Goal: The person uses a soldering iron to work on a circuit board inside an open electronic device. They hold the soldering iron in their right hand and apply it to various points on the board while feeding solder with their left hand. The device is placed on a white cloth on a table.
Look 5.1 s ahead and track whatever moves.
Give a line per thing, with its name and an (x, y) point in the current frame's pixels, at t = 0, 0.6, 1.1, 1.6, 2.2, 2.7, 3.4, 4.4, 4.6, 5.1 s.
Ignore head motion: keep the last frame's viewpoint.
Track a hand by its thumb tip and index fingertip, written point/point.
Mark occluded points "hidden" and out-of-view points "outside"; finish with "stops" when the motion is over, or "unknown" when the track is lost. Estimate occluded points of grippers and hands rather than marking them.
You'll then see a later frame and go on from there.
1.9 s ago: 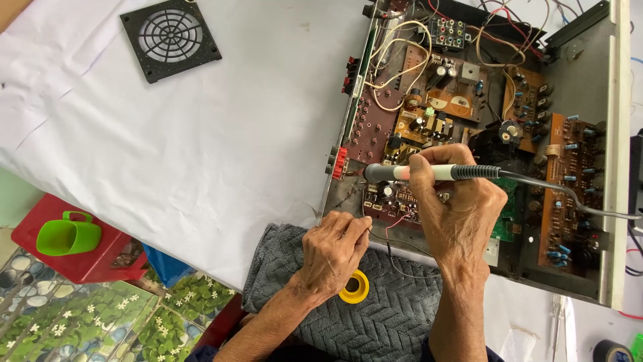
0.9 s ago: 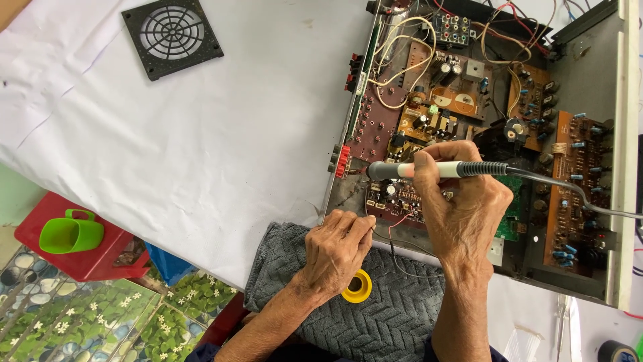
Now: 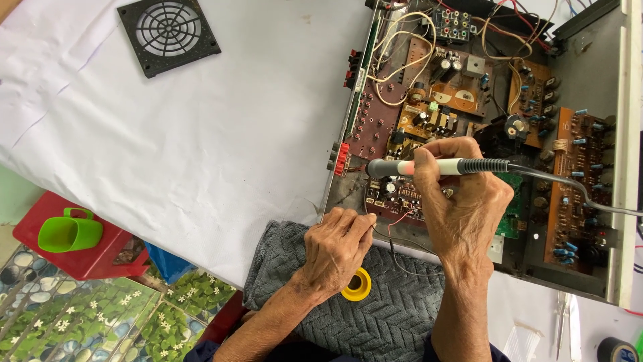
grey and white soldering iron: (431, 167) (432, 167) (431, 168) (431, 167) (431, 167) (432, 166) (431, 167) (435, 168) (443, 172) (454, 175)
right hand: (424, 150)/(426, 160) (425, 151)/(428, 159) (422, 151)/(425, 158) (422, 150)/(426, 158) (422, 149)/(425, 158) (424, 149)/(428, 156) (422, 152)/(426, 160) (429, 155)/(430, 165) (440, 157)/(439, 169) (448, 158)/(450, 175)

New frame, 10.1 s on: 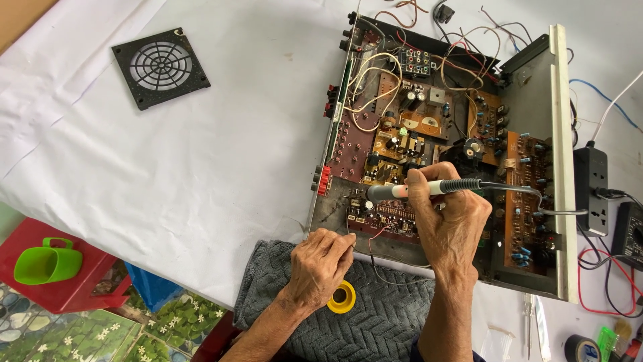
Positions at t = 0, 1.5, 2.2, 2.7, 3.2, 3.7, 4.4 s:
thin solder wire: (348, 224) (341, 214) (344, 212) stops
left hand: (351, 240)/(352, 238) (341, 234)/(345, 227) (340, 228)/(347, 226) (347, 225)/(348, 222) stops

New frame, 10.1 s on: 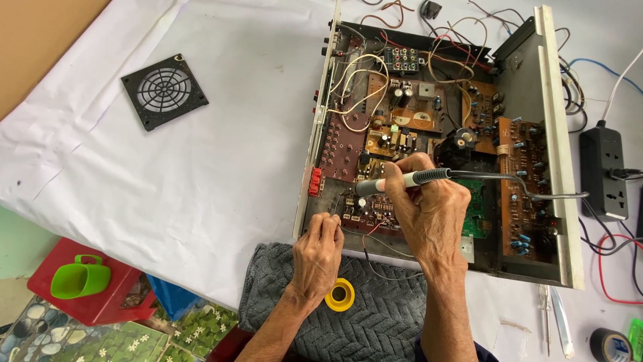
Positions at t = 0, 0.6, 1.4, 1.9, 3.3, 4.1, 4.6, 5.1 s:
grey and white soldering iron: (399, 182) (397, 182) (402, 181) (398, 182) (372, 193) (375, 193) stops
right hand: (389, 166)/(394, 186) (387, 166)/(392, 186) (393, 164)/(396, 183) (387, 166)/(393, 186) (355, 182)/(361, 196) (358, 181)/(363, 193) (362, 180)/(365, 191) (364, 177)/(367, 189)

